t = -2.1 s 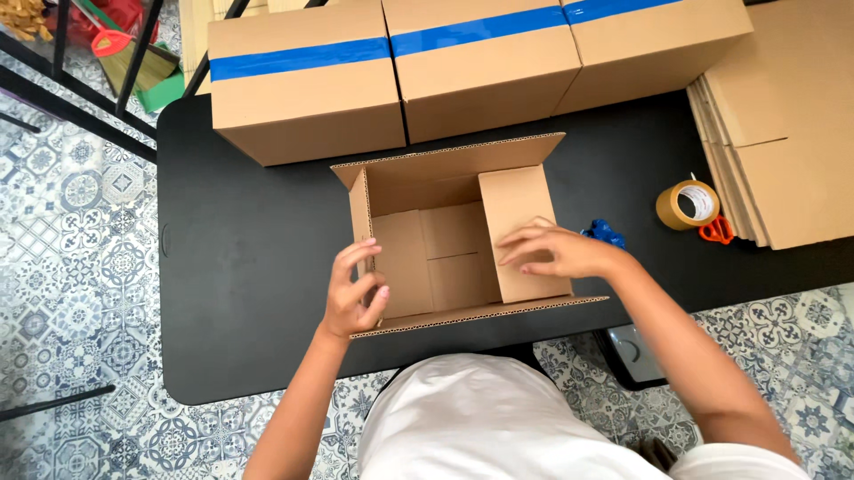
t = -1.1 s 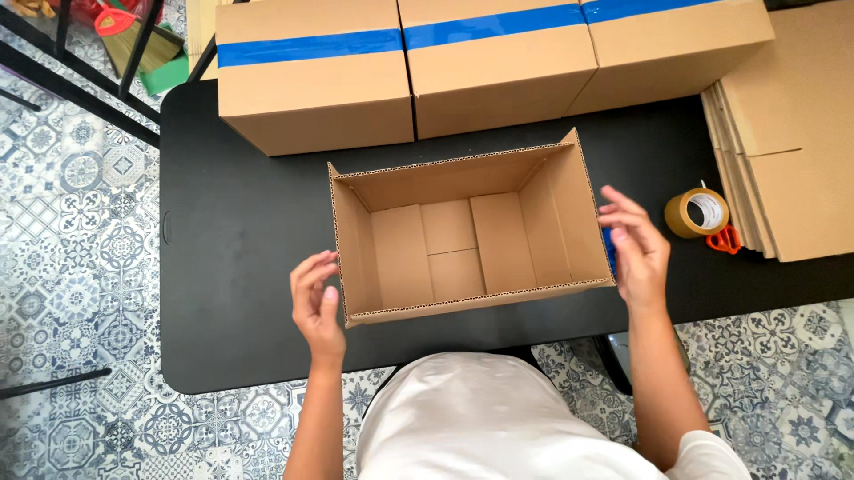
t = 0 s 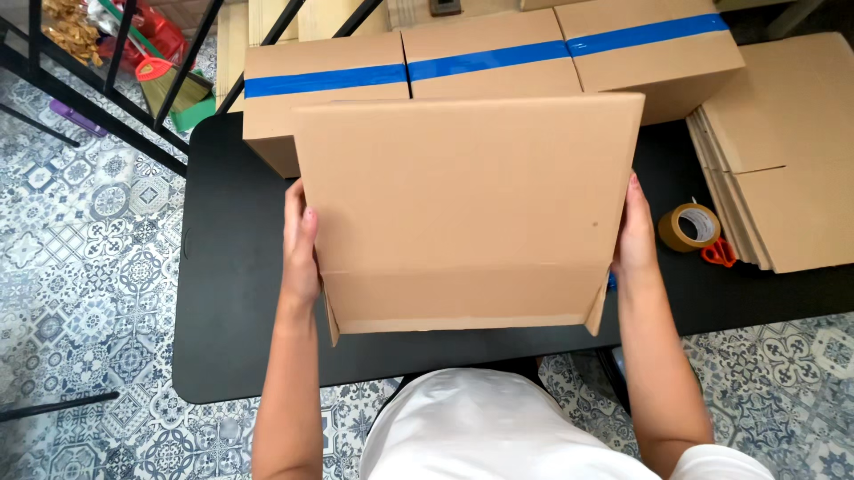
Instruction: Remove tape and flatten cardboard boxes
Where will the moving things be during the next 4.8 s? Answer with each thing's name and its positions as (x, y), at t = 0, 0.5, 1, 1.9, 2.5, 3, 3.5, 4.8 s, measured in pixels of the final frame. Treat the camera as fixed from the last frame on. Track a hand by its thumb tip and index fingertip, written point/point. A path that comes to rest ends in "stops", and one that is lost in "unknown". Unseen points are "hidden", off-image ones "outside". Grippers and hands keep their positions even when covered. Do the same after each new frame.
brown cardboard box: (467, 213) (468, 244) (472, 255) (490, 235) (507, 224) (510, 221) (509, 223) hidden
strip of blue tape: hidden (466, 222) (471, 248) (492, 232) (514, 223) (518, 220) (517, 222) (492, 233)
left hand: (315, 208)/(323, 175) (318, 295)/(335, 294) (350, 297)/(351, 276) (400, 257)/(378, 244) (534, 242)/(523, 213) stops
right hand: (628, 175)/(604, 159) (611, 251)/(595, 265) (595, 249)/(579, 232) (590, 238)/(599, 216) (595, 233)/(599, 215) (599, 231)/(600, 215) (599, 232)/(600, 219) (597, 222)/(596, 220)

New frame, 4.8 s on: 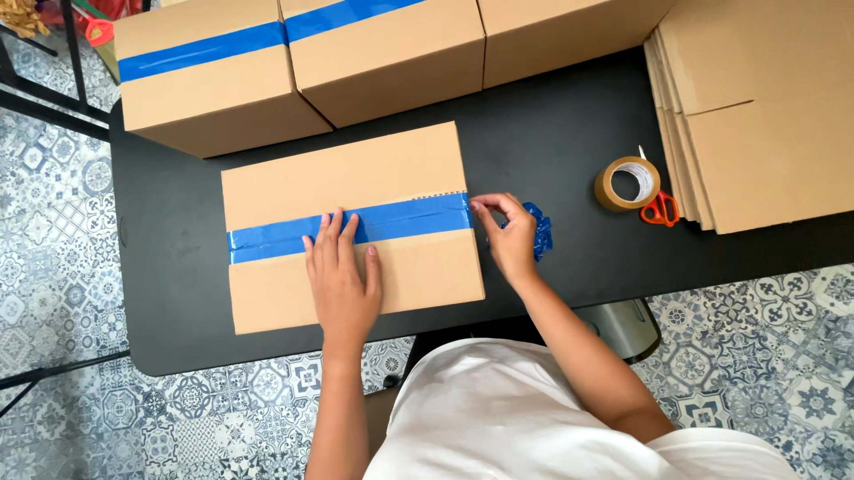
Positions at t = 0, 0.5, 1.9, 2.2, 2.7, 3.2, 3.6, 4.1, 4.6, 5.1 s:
strip of blue tape: (352, 227) (355, 226) (353, 226) (324, 238) (245, 269) (298, 241) (191, 275) (105, 321) (207, 259) (315, 303)
right hand: (472, 204)/(472, 201) (479, 196)/(477, 188) (467, 192)/(461, 194) (382, 208)/(380, 208) (224, 280)/(238, 235) (292, 248)/(289, 241) (140, 272)/(135, 268) (47, 339)/(43, 335) (178, 277)/(186, 269) (315, 306)/(325, 295)

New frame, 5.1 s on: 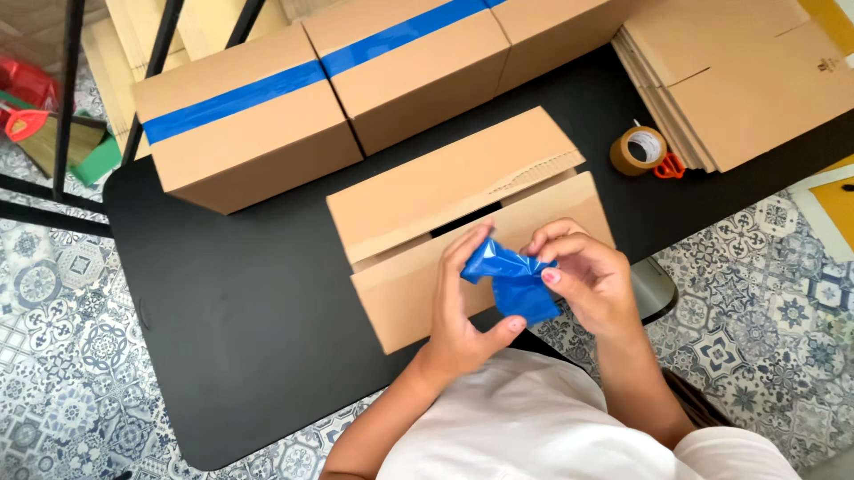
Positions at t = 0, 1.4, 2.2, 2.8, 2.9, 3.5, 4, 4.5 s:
brown cardboard box: (467, 224) (467, 224) (464, 226) (477, 248) (474, 245) (460, 220) (454, 229) (477, 218)
strip of blue tape: (514, 277) (568, 204) (577, 198) (584, 193) stops
left hand: (524, 322)/(476, 228) (619, 270)/(621, 257) (350, 315)/(346, 302) (445, 296)/(448, 284) (454, 289)/(449, 282) (379, 314)/(388, 297) (347, 334)/(358, 303) (349, 359)/(344, 303)
right hand: (542, 269)/(539, 259) (589, 214)/(581, 189) (601, 184)/(580, 172) (682, 218)/(655, 251) (679, 214)/(655, 248) (585, 177)/(581, 203) (521, 232)/(526, 230) (664, 144)/(624, 155)

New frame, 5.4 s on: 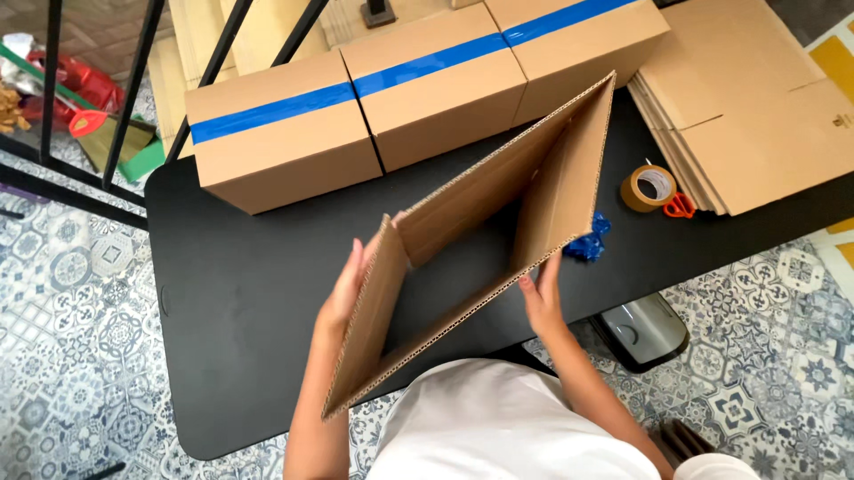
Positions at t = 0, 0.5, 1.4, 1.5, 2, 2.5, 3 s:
brown cardboard box: (474, 253) (488, 256) (517, 217) (623, 174) (829, 54) (792, 80) (735, 108)
left hand: (359, 239)/(395, 221) (414, 379)/(447, 288) (520, 196)/(546, 95) outside outside (780, 129)/(796, 103) (732, 146)/(739, 125)
right hand: (522, 273)/(557, 237) (461, 285)/(519, 228) (609, 276)/(612, 261) (646, 273)/(651, 255) (853, 219)/(843, 214) (817, 178)/(808, 179) (779, 186)/(771, 198)

